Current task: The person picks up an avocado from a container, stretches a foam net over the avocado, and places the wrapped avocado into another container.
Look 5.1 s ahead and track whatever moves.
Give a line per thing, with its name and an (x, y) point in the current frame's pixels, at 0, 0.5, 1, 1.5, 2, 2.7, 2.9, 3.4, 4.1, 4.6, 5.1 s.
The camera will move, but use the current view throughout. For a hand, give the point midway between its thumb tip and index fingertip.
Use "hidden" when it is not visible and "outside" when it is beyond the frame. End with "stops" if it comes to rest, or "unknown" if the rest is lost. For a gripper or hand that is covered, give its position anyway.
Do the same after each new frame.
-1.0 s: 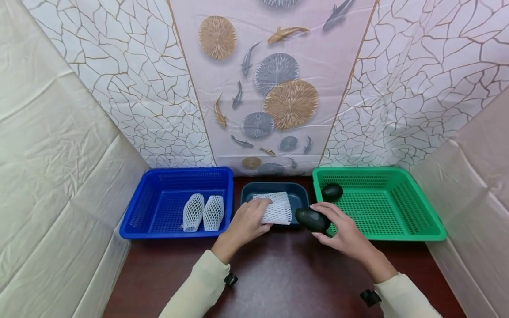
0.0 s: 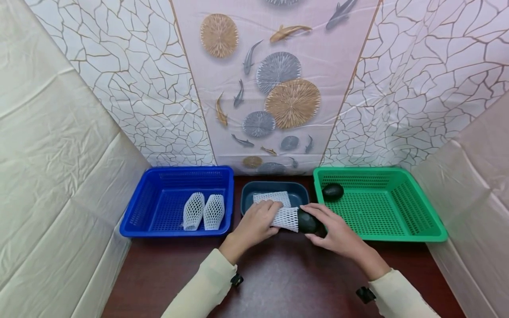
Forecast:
dark green avocado: (307, 222) (302, 221) (297, 223) (293, 223) (293, 220) (294, 219) (293, 220) (290, 221) (285, 222) (263, 210) (224, 198)
white foam net sleeve: (284, 218) (285, 220) (287, 223) (287, 223) (289, 220) (290, 219) (290, 220) (289, 221) (287, 222) (265, 210) (226, 197)
left hand: (286, 214) (289, 216) (293, 220) (295, 221) (296, 218) (290, 216) (292, 217) (294, 218) (291, 218) (269, 208) (232, 196)
right hand: (308, 220) (304, 220) (302, 222) (298, 222) (302, 218) (307, 217) (305, 217) (298, 218) (295, 217) (292, 212) (267, 222)

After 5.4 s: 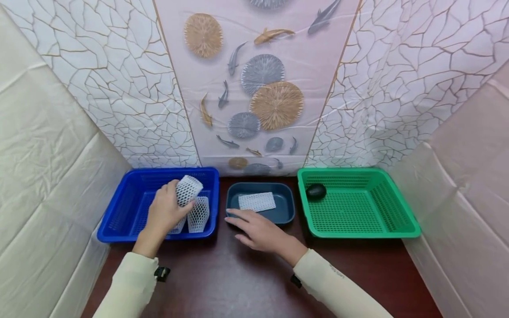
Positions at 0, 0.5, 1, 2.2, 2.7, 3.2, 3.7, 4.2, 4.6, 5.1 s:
dark green avocado: (185, 193) (161, 195) (156, 208) (159, 215) (157, 214) (159, 214) (158, 214) (155, 214) stops
white foam net sleeve: (186, 192) (162, 195) (156, 208) (159, 215) (157, 214) (159, 214) (158, 214) (155, 214) stops
left hand: (192, 191) (169, 192) (160, 201) (162, 208) (158, 207) (162, 208) (160, 207) stops
right hand: (236, 227) (219, 238) (218, 241) (219, 242) (219, 242) (219, 242) (219, 242) (218, 242) (218, 242) (221, 238)

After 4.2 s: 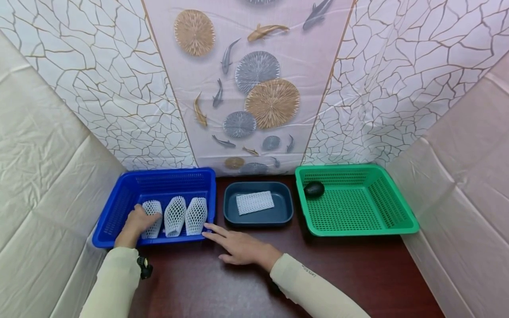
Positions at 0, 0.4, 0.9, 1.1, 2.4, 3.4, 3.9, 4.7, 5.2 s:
left hand: (153, 209) (153, 210) (153, 207) (156, 202) (215, 202) (253, 222) (253, 225) (249, 222) (249, 221)
right hand: (216, 244) (216, 243) (219, 240) (227, 236) (308, 202) (317, 190) (317, 192) (316, 190) (315, 196)

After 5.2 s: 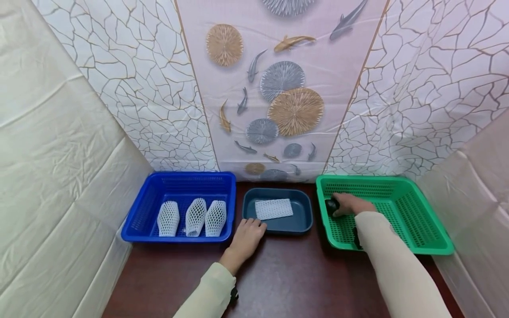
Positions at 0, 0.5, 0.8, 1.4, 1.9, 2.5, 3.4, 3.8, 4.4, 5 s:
dark green avocado: (333, 205) (336, 201) (336, 198) (340, 197) (336, 206) (320, 222) (299, 252) stops
right hand: (336, 206) (337, 201) (338, 199) (339, 198) (335, 205) (319, 222) (299, 251) stops

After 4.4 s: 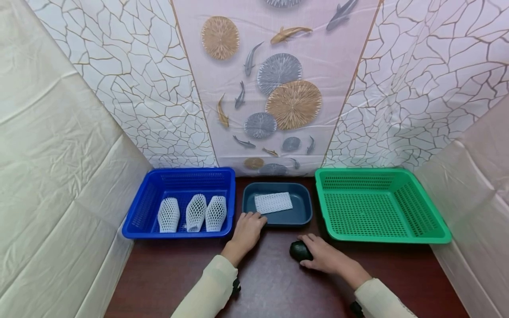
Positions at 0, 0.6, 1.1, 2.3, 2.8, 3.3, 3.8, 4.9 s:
white foam net sleeve: (274, 202) (274, 202) (274, 202) (276, 202) (276, 201) (277, 202) (278, 200) (287, 196)
left hand: (268, 222) (268, 222) (268, 221) (276, 204) (277, 203) (276, 203) (276, 199) (279, 195)
right hand: (303, 248) (303, 245) (303, 244) (300, 215) (296, 203) (295, 202) (294, 202) (307, 199)

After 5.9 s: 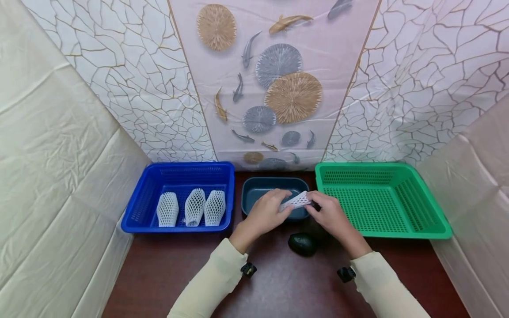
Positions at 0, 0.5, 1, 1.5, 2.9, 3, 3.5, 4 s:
white foam net sleeve: (294, 202) (295, 206) (292, 208) (287, 208) (295, 212) (295, 212) (290, 212) (286, 213)
left hand: (297, 199) (298, 201) (294, 197) (287, 193) (297, 205) (296, 205) (292, 200) (285, 196)
right hand: (309, 203) (307, 204) (305, 212) (305, 217) (305, 211) (304, 210) (306, 213) (308, 218)

